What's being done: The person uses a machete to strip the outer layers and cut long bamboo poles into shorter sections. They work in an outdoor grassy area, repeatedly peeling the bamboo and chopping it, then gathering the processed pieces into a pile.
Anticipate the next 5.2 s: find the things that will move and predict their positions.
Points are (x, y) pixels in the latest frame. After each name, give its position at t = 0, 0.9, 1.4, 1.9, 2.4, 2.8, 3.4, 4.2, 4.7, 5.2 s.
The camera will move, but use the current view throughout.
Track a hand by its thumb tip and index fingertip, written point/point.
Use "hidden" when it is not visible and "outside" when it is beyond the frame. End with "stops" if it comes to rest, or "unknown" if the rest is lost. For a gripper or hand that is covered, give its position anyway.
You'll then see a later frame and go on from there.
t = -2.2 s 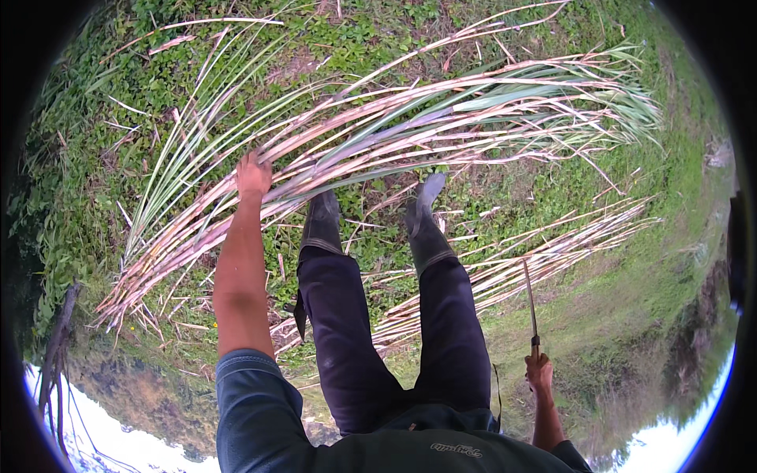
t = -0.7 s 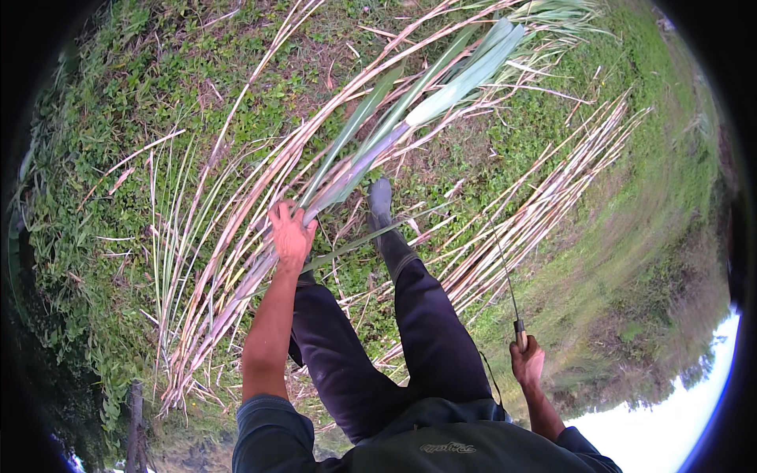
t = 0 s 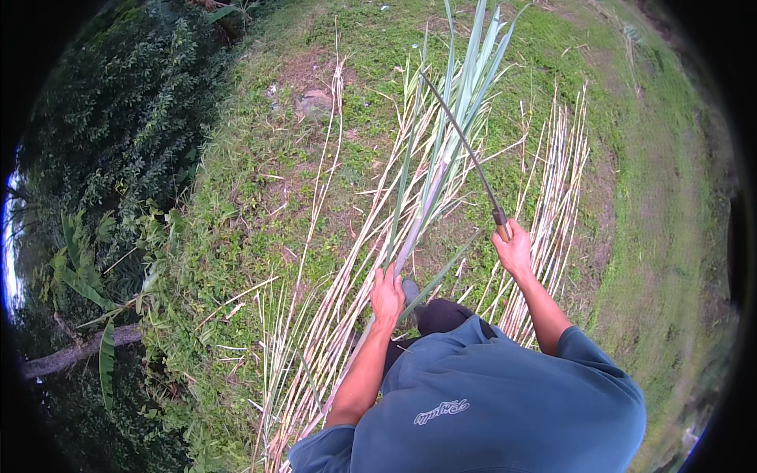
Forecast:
machete: (472, 160) (499, 88) (490, 95) (527, 67) (517, 109) (533, 166) (475, 200) (252, 326) outside (278, 390)
thick purplish cane with green leaves: (402, 254) (354, 376) (365, 362) (384, 336) (346, 368) (292, 343) (299, 343) outside hidden hidden
left hand: (399, 277)/(391, 264) (327, 406)/(334, 400) (326, 409)/(335, 406) (331, 390)/(340, 391) (344, 391)/(359, 393) (293, 381)/(315, 384) (328, 348)/(349, 347) outside (495, 464)/(502, 460) outside
right hand: (495, 235)/(503, 232) (463, 117)/(458, 114) (461, 117)/(467, 121) (492, 91)/(498, 95) (502, 107)/(514, 111) (523, 160)/(533, 166) (507, 163)/(517, 164) (211, 363)/(225, 349) outside (328, 372)/(330, 371)

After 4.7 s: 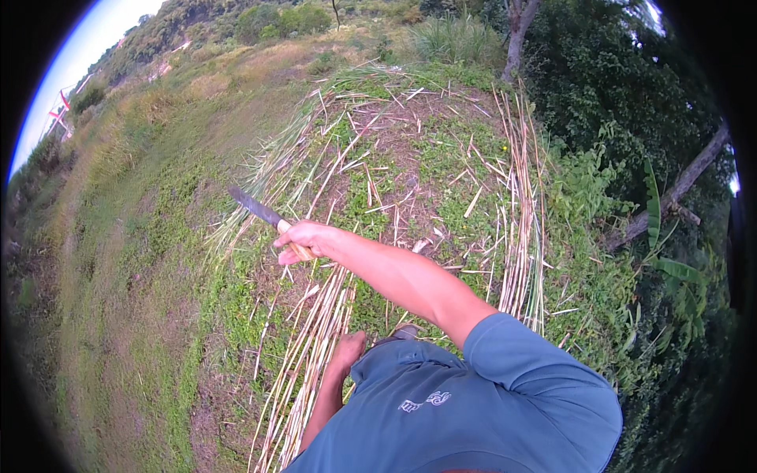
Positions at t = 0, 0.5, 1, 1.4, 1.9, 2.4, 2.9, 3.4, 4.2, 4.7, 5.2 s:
machete: (265, 214) (563, 365) outside (345, 456) (393, 468) outside outside outside outside outside outside
thin pale cane stalk: hidden hidden hidden (493, 384) (512, 409) (540, 449) (545, 463) (549, 443) (522, 417) (538, 430) (573, 415)
left hand: (363, 334)/(359, 347) (412, 299)/(400, 294) (488, 351)/(485, 347) (482, 380)/(487, 379) (521, 400)/(521, 395) (556, 442)/(556, 437) (562, 457)/(561, 449) (568, 440)/(567, 431) (536, 440)/(536, 432) (565, 454)/(566, 444) (587, 437)/(590, 431)
right hand: (280, 242)/(286, 243) (526, 391)/(524, 392) outside (334, 455)/(329, 454) (387, 462)/(377, 466) outside outside outside outside outside (362, 419)/(362, 417)

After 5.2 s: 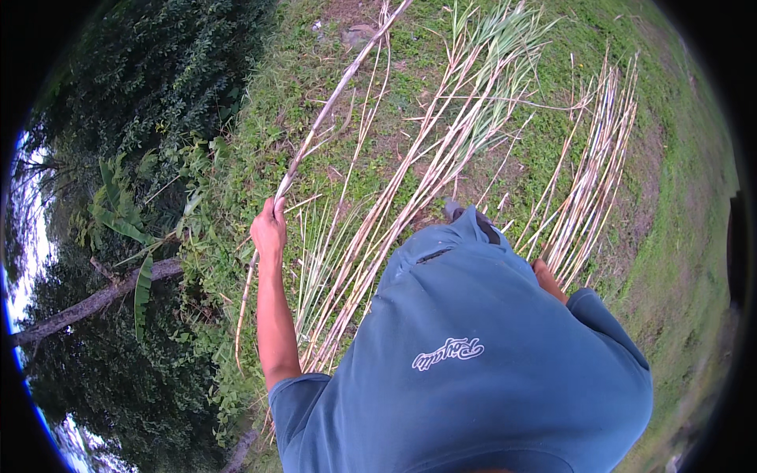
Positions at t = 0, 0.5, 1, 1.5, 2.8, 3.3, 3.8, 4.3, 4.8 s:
machete: (540, 198) (542, 233) (557, 248) (519, 184) (609, 192) (554, 249) (560, 252) (413, 115) (604, 181)
thin pale cane stalk: (287, 183) (294, 201) (294, 201) (294, 201) (294, 201) (294, 201) (294, 201) hidden hidden
long pale cane with leafy top: hidden hidden (400, 235) (397, 225) (250, 217) (209, 136) (335, 135) stops
pale pinkish cane stalk: hidden hidden hidden hidden hidden hidden (410, 217) (416, 200) (361, 184)
left hand: (282, 200)/(275, 202) (354, 215)/(352, 211) (398, 247)/(390, 242) (391, 249)/(383, 248) (244, 325)/(249, 331) (221, 196)/(193, 200) (402, 226)/(394, 221) (412, 225)/(406, 231) (359, 221)/(353, 229)
right hand: (534, 265)/(533, 270) (547, 266)/(546, 272) (574, 269)/(582, 271) (543, 216)/(552, 214) (595, 218)/(598, 220) (555, 278)/(556, 282) (576, 284)/(581, 287) (451, 130)/(452, 121) (612, 192)/(619, 197)

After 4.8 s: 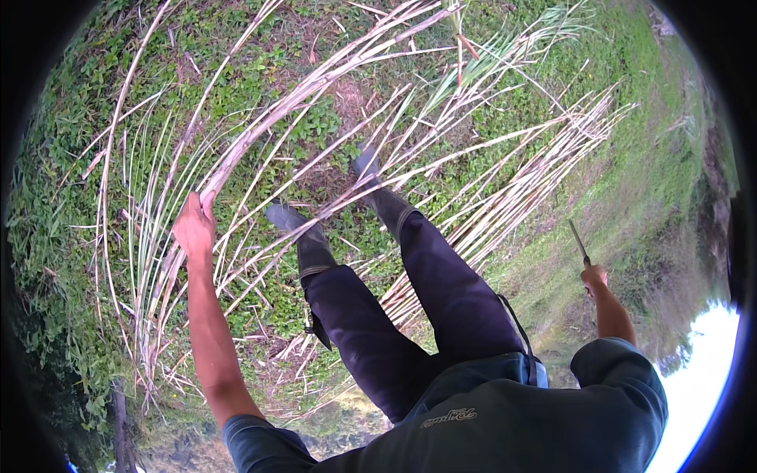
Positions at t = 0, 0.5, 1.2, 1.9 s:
machete: (581, 246) (521, 225) outside (578, 65)
pale pinkish cane stalk: (231, 160) (366, 75) stops
thin pale cane stalk: (325, 214) (349, 178) (367, 163) (431, 189)
left hand: (212, 190)/(201, 204) (326, 202)/(315, 192) (307, 204)/(299, 206) (354, 223)/(342, 229)
right hand: (584, 267)/(585, 273) (538, 282)/(543, 280) (519, 26)/(528, 13) (625, 170)/(634, 167)

